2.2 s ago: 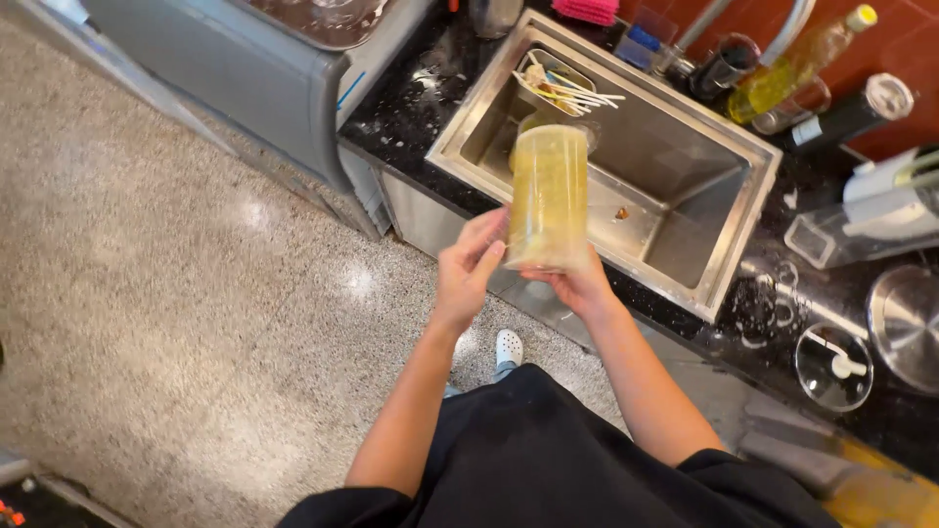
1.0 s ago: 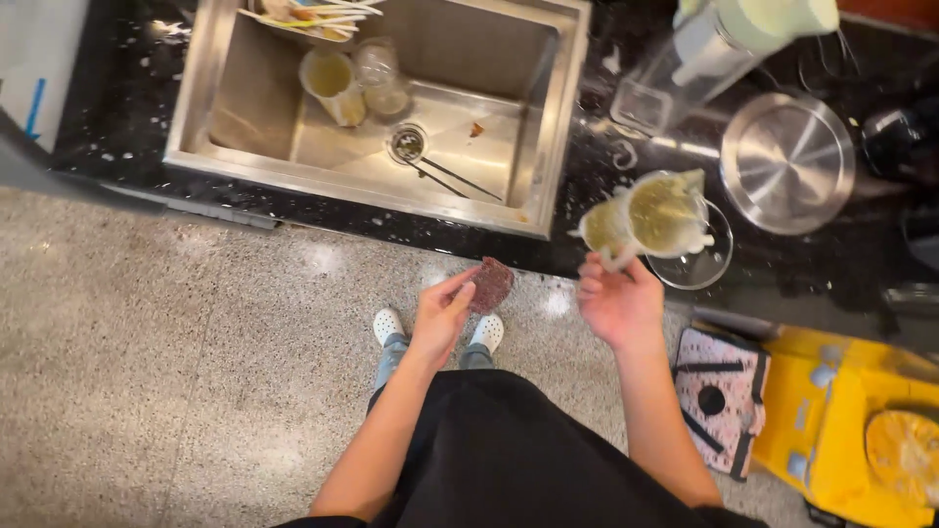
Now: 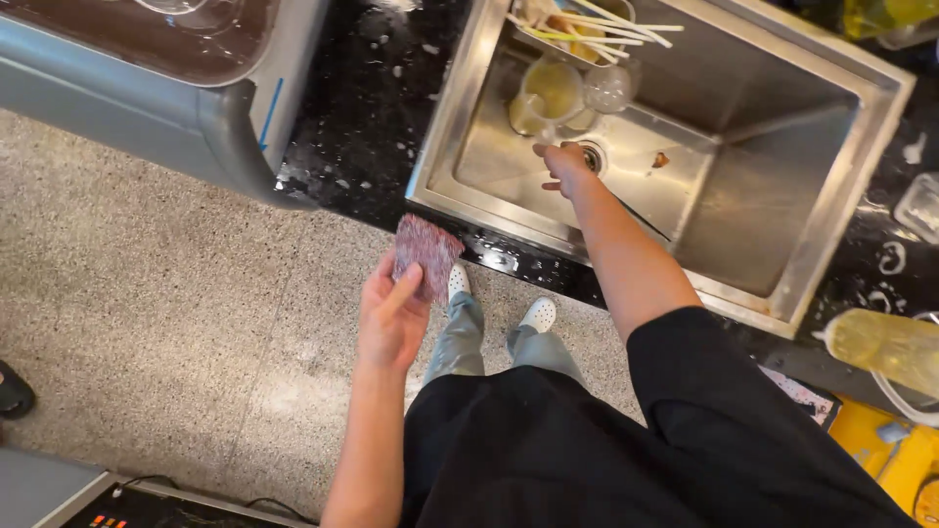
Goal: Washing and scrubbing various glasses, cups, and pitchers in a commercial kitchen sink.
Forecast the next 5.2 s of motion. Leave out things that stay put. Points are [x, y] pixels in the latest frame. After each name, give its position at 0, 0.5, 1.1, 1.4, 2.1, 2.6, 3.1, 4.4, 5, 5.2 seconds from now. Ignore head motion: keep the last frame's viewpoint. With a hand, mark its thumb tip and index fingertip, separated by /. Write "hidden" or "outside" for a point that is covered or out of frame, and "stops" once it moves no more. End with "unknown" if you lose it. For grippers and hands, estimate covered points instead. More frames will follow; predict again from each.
yellow-stained plastic pitcher: [544, 98] [535, 140] [778, 237] [828, 274] [771, 186] [748, 179] [753, 156] [665, 201] [780, 240] [791, 233]
maroon scouring pad: [427, 255] [400, 255] [540, 275] [625, 282] [720, 111] [755, 36] [741, 46] outside [724, 124] [828, 244]
left hand: [413, 273]/[412, 242] [386, 267]/[384, 241] [527, 277]/[531, 253] [611, 284]/[614, 262] [745, 103]/[754, 33] [777, 33]/[769, 17] [747, 44]/outside outside [726, 143]/[730, 108] [775, 253]/[834, 240]
right hand: [536, 148]/[559, 146] [549, 139]/[566, 153] [671, 226]/[679, 209] [779, 213]/[814, 215] [748, 234]/[752, 258] [716, 215]/[721, 215] [723, 194]/[721, 199] [725, 218]/[719, 232] [810, 250]/[798, 282] [779, 282]/[798, 307]

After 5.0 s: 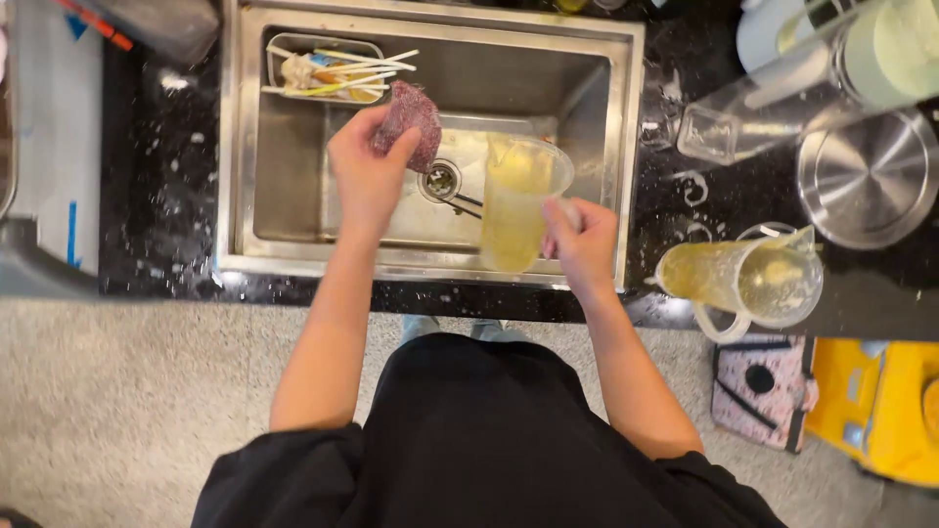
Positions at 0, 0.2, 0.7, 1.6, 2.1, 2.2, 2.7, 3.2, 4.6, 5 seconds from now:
yellow-stained plastic pitcher: [519, 202] [498, 198] [446, 295] [447, 425] [420, 417] [385, 406] [349, 392] [393, 401] outside [491, 487]
maroon scouring pad: [409, 125] [470, 209] [412, 377] [380, 492] [349, 406] [314, 413] outside outside [540, 472] [524, 452]
left hand: [421, 139]/[407, 109] [444, 230]/[457, 207] [369, 410]/[421, 367] [359, 481]/[372, 490] [350, 401]/[351, 389] [303, 411]/[301, 400] outside outside [513, 516]/[541, 502] [526, 481]/[546, 438]
right hand: [547, 203]/[555, 234] [510, 244]/[540, 260] [456, 314]/[491, 323] [485, 367]/[485, 387] [481, 387]/[433, 350] [453, 416]/[423, 348] [403, 403]/[386, 357] [465, 404]/[428, 377] [571, 527]/[537, 448] [563, 481]/[545, 409]

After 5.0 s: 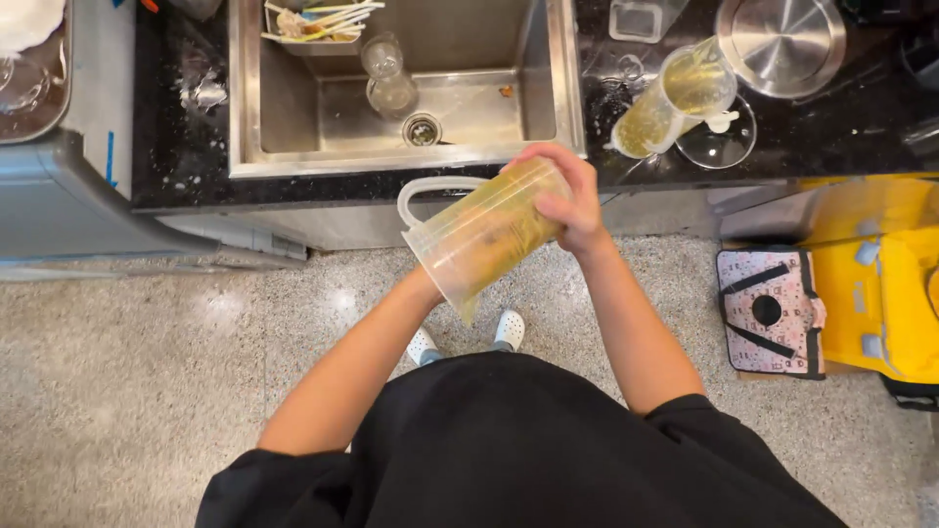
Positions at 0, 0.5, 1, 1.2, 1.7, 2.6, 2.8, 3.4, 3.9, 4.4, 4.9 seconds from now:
yellow-stained plastic pitcher: [487, 232] [514, 221] [509, 226] [512, 200] [476, 194] [447, 170] [465, 168] [506, 172] [472, 102] [456, 90] [464, 48]
maroon scouring pad: [514, 220] [499, 237] hidden hidden hidden [399, 171] [415, 154] [457, 178] [456, 141] [395, 109] [387, 91]
left hand: [519, 243]/[531, 208] [464, 282]/[491, 245] [454, 283]/[468, 225] [475, 286]/[495, 226] [457, 217]/[466, 195] [441, 165]/[448, 151] [470, 164]/[475, 152] [499, 190]/[498, 168] [483, 133]/[420, 103] [397, 93]/[427, 101] [387, 69]/[426, 65]
right hand: [539, 189]/[520, 157] [566, 204]/[550, 162] [561, 188]/[543, 166] [559, 173]/[546, 156] [521, 195]/[531, 160] [477, 214]/[486, 186] [512, 204]/[482, 188] [550, 143]/[525, 128] [512, 122]/[495, 118] [497, 76]/[490, 68] [508, 62]/[508, 52]

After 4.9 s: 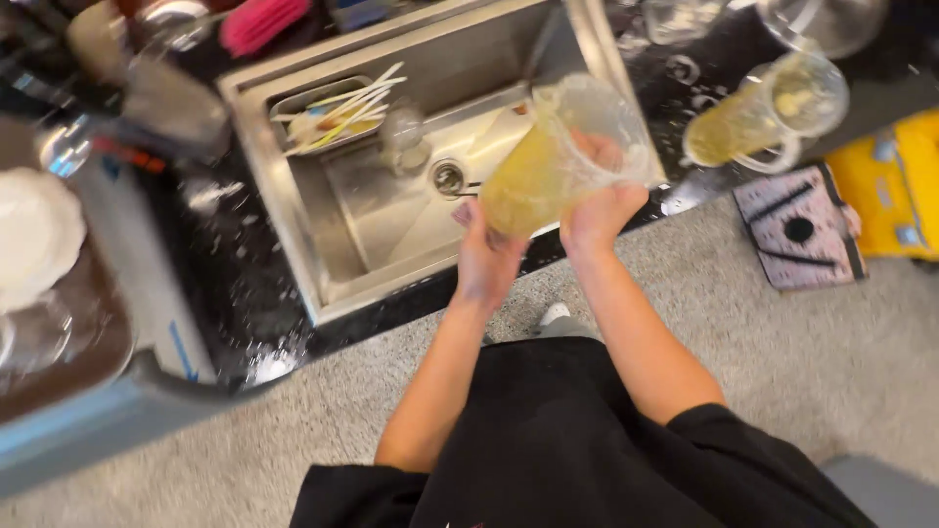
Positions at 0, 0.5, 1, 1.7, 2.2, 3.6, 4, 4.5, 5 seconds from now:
yellow-stained plastic pitcher: [559, 158] [625, 83] [699, 70] [730, 72] stops
maroon scouring pad: [472, 217] [584, 93] [657, 48] [422, 193] [343, 268] [388, 235] [364, 214] [463, 156] [497, 192]
small clear glass measuring cup: [402, 129] [402, 129] [402, 129] [402, 129] [401, 113] [403, 162] [408, 162] [480, 142] [510, 154]
small clear glass cup with handle: [409, 154] [409, 154] [409, 154] [409, 154] [409, 154] [405, 187] [419, 194] stops
left hand: [471, 197]/[508, 175] [600, 89]/[605, 77] [675, 40]/[678, 36] [436, 187]/[437, 176] [349, 264]/[358, 254] [391, 230]/[400, 221] [359, 212]/[365, 202] [431, 174]/[465, 176] [506, 186]/[509, 185]
right hand: [602, 155]/[597, 139] [683, 98]/[680, 86] [670, 126]/[748, 76] [471, 161]/[462, 164] [406, 120]/[412, 102] [397, 178]/[390, 159] [434, 135]/[431, 135] [518, 117]/[508, 117] [538, 150]/[538, 139]

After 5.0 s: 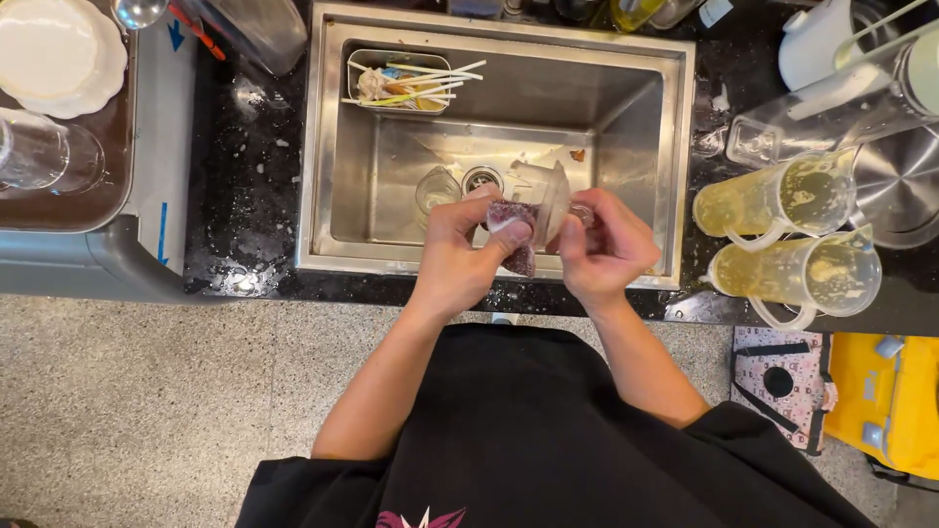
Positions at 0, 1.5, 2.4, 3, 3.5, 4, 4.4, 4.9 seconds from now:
maroon scouring pad: [512, 235] [553, 277] [527, 251] [522, 264] [514, 274] [523, 273] [516, 272] [518, 252]
small clear glass measuring cup: [538, 202] [554, 243] [539, 213] [537, 240] [559, 244] [540, 261] [528, 251] [521, 221]
left hand: [523, 233]/[526, 232] [527, 284]/[559, 251] [530, 255]/[536, 239] [504, 275]/[526, 260] [505, 281]/[534, 271] [515, 289]/[541, 274] [503, 288]/[518, 270] [506, 270]/[529, 251]
right hand: [568, 210]/[571, 197] [594, 182]/[567, 225] [595, 192]/[571, 234] [538, 217]/[540, 248] [553, 220]/[557, 248] [531, 232]/[544, 264] [526, 230]/[545, 255] [550, 196]/[530, 225]

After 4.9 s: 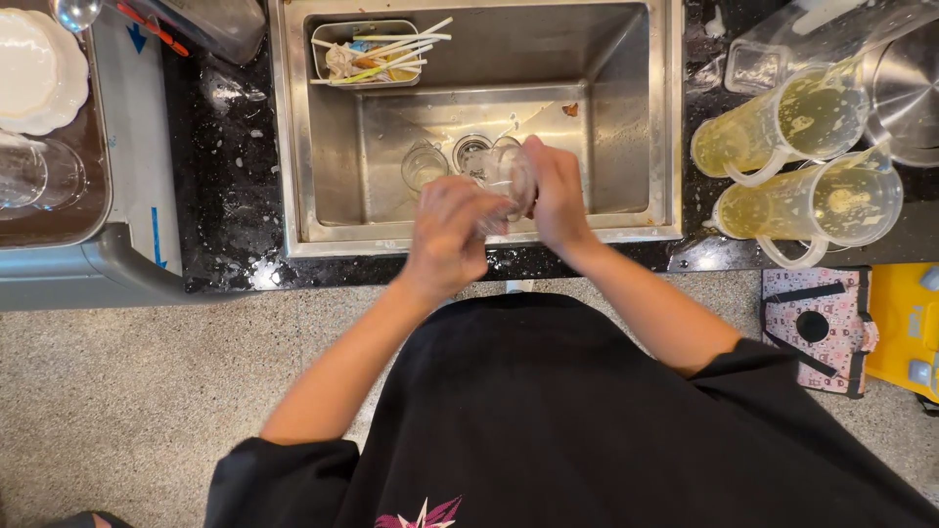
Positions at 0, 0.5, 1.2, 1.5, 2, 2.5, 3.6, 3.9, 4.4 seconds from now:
maroon scouring pad: [496, 208] [493, 207] [445, 206] [504, 207] [451, 206] [540, 227] [499, 245] [460, 207] [463, 173]
small clear glass measuring cup: [506, 179] [504, 182] [515, 172] [514, 185] [556, 172] [534, 213] [520, 215] [514, 193] [500, 181]
left hand: [487, 229]/[506, 205] [502, 223]/[499, 198] [452, 214]/[458, 190] [479, 228]/[511, 194] [469, 212]/[480, 181] [508, 246]/[523, 205] [502, 267]/[523, 231] [457, 213]/[447, 204] [477, 181]/[461, 180]
right hand: [532, 149]/[515, 182] [547, 146]/[538, 193] [541, 144]/[531, 179] [533, 156]/[515, 190] [577, 148]/[573, 191] [560, 173]/[528, 184] [565, 176]/[543, 221] [550, 165]/[547, 212] [528, 176]/[504, 178]

